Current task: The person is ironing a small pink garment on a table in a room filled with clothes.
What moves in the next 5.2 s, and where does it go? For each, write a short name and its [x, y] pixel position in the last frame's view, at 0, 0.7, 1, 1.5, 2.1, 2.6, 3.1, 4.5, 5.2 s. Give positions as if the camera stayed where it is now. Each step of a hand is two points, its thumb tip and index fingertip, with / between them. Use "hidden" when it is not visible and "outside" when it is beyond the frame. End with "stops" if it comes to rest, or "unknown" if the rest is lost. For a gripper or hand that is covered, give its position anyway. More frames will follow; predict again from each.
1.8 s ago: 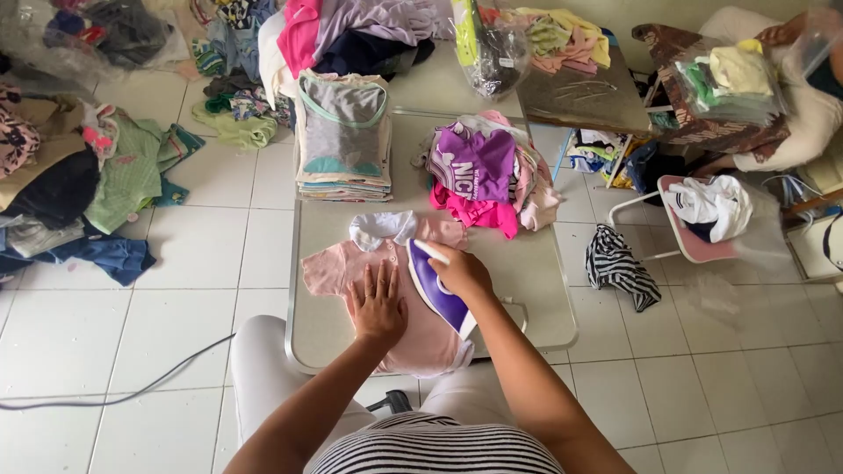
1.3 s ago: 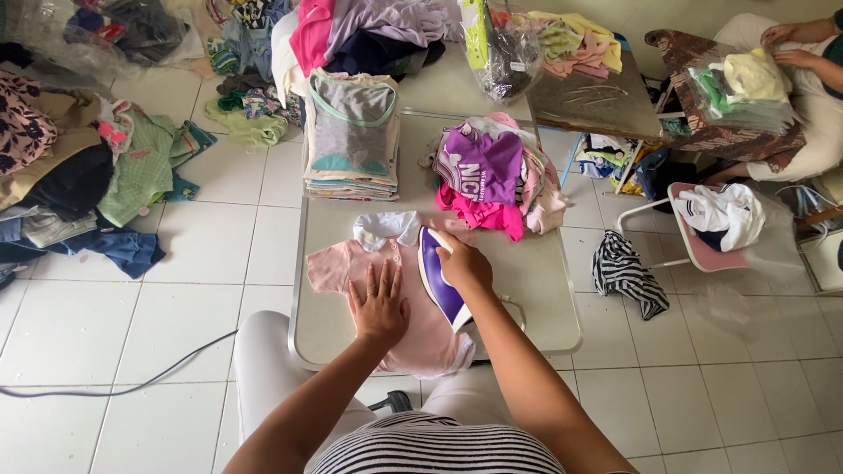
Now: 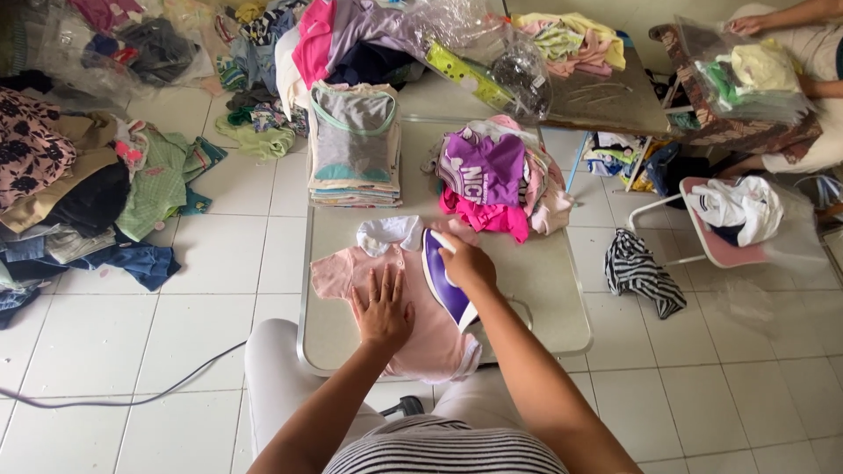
purple and white iron: [448, 278] [434, 325] [438, 312] [440, 298] [442, 320] [436, 313] [442, 306] [443, 289] [449, 300]
left hand: [410, 308]/[401, 271] [405, 308]/[402, 274] [408, 303]/[398, 270] [404, 305]/[396, 271] [404, 305]/[399, 272] [407, 311]/[418, 275] stops
right hand: [441, 251]/[440, 236] [430, 301]/[431, 279] [438, 285]/[437, 266] [440, 266]/[439, 250] [436, 293]/[432, 271] [433, 286]/[431, 267] [438, 277]/[435, 259] [440, 263]/[436, 246] [446, 274]/[442, 258]

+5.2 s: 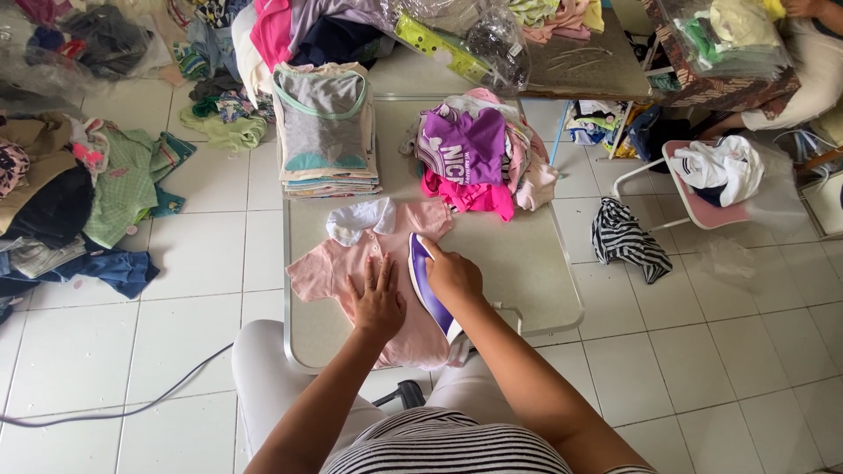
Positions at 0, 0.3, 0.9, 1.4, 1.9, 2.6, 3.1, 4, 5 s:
purple and white iron: [435, 286] [436, 270] [437, 277] [419, 307] [418, 269] [531, 276] stops
pink baby bodysuit with white collar: [390, 283] [390, 283] [390, 283] [390, 283] [390, 283] [390, 283] [386, 291] [399, 298] [414, 371]
left hand: [397, 300]/[396, 264] [398, 301]/[395, 263] [397, 301]/[394, 264] [389, 295]/[383, 258] [390, 296]/[388, 263] [386, 300]/[371, 264] [368, 345]/[346, 328] [420, 357]/[410, 340] [343, 359]/[337, 371]
right hand: [429, 260]/[424, 244] [427, 244]/[424, 228] [432, 250]/[428, 233] [412, 281]/[405, 261] [415, 246]/[411, 228] [546, 276]/[554, 278] [534, 302]/[554, 290] [410, 362]/[412, 334] [524, 362]/[516, 361]

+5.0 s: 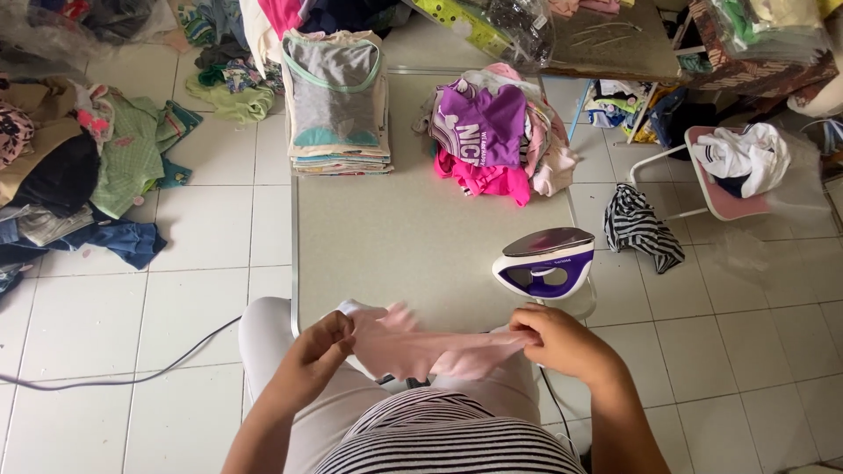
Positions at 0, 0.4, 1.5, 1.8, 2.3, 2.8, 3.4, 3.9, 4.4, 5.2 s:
purple and white iron: [544, 265] [544, 265] [544, 265] [544, 265] [544, 265] [544, 265] [544, 265] [544, 265] [501, 246] [376, 260]
pink baby bodysuit with white collar: [424, 350] [426, 262] [394, 305] [402, 264] [403, 292] stops
left hand: [352, 335]/[345, 347] [316, 298]/[311, 312] [313, 308]/[328, 297] [295, 267]/[313, 235] [341, 338]/[344, 340] [331, 316]/[319, 307] [424, 294]/[407, 248] [423, 294]/[405, 248] [423, 292]/[404, 246] [357, 262]/[350, 235]
right hand: [536, 346]/[527, 345] [581, 285]/[568, 278] [520, 309]/[514, 295] [544, 266]/[532, 256] [497, 328]/[483, 316] [472, 322]/[471, 289] [434, 294]/[452, 259] [540, 289]/[592, 283] [503, 235]/[517, 202] [377, 228]/[373, 210]

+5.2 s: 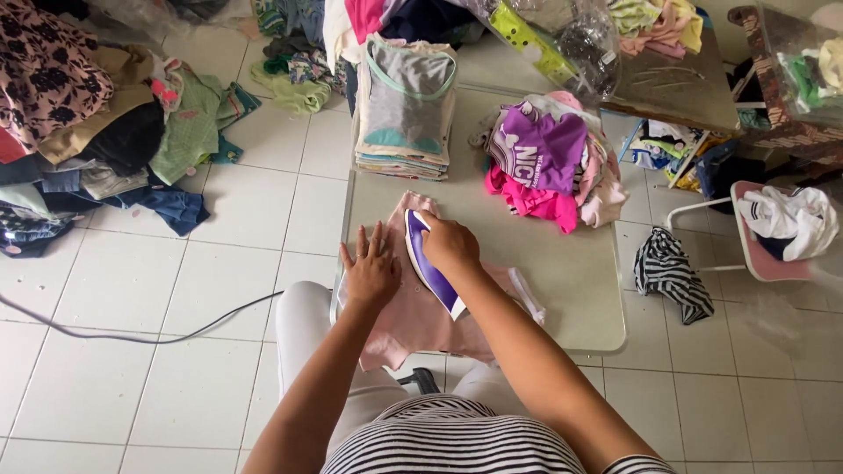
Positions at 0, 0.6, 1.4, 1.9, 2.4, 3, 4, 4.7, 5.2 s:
purple and white iron: [433, 262] [440, 268] [456, 276] [464, 276] [468, 278] [474, 279] [478, 280] [478, 282] [480, 288]
right hand: [426, 232]/[423, 214] [431, 245]/[419, 226] [434, 263]/[451, 260] [444, 263]/[465, 264] [450, 266]/[469, 266] [455, 263]/[476, 261] [456, 264]/[475, 261] [456, 267]/[473, 263] [456, 278]/[472, 272]

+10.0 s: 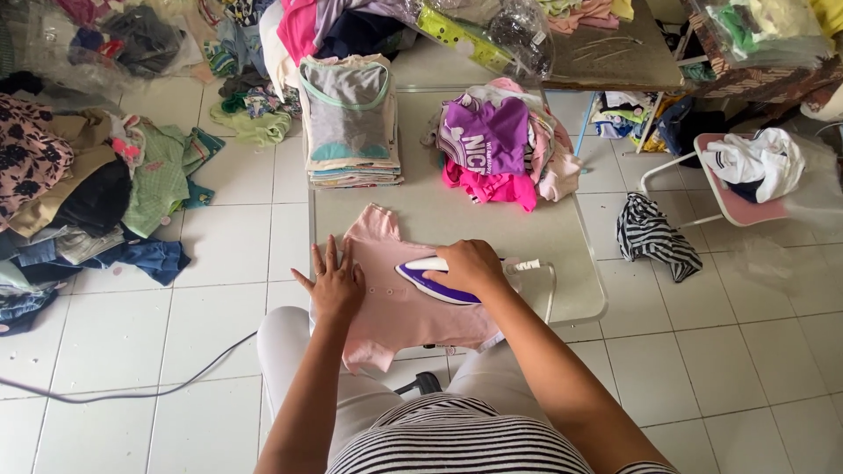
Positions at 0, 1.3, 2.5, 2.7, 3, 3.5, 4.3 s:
purple and white iron: [445, 279] [457, 283] [459, 279] [459, 278] [459, 280] stops
left hand: [357, 269]/[350, 242] [403, 284]/[401, 249] [405, 289]/[405, 257] stops
right hand: [428, 273]/[444, 264] [438, 277]/[457, 273] stops

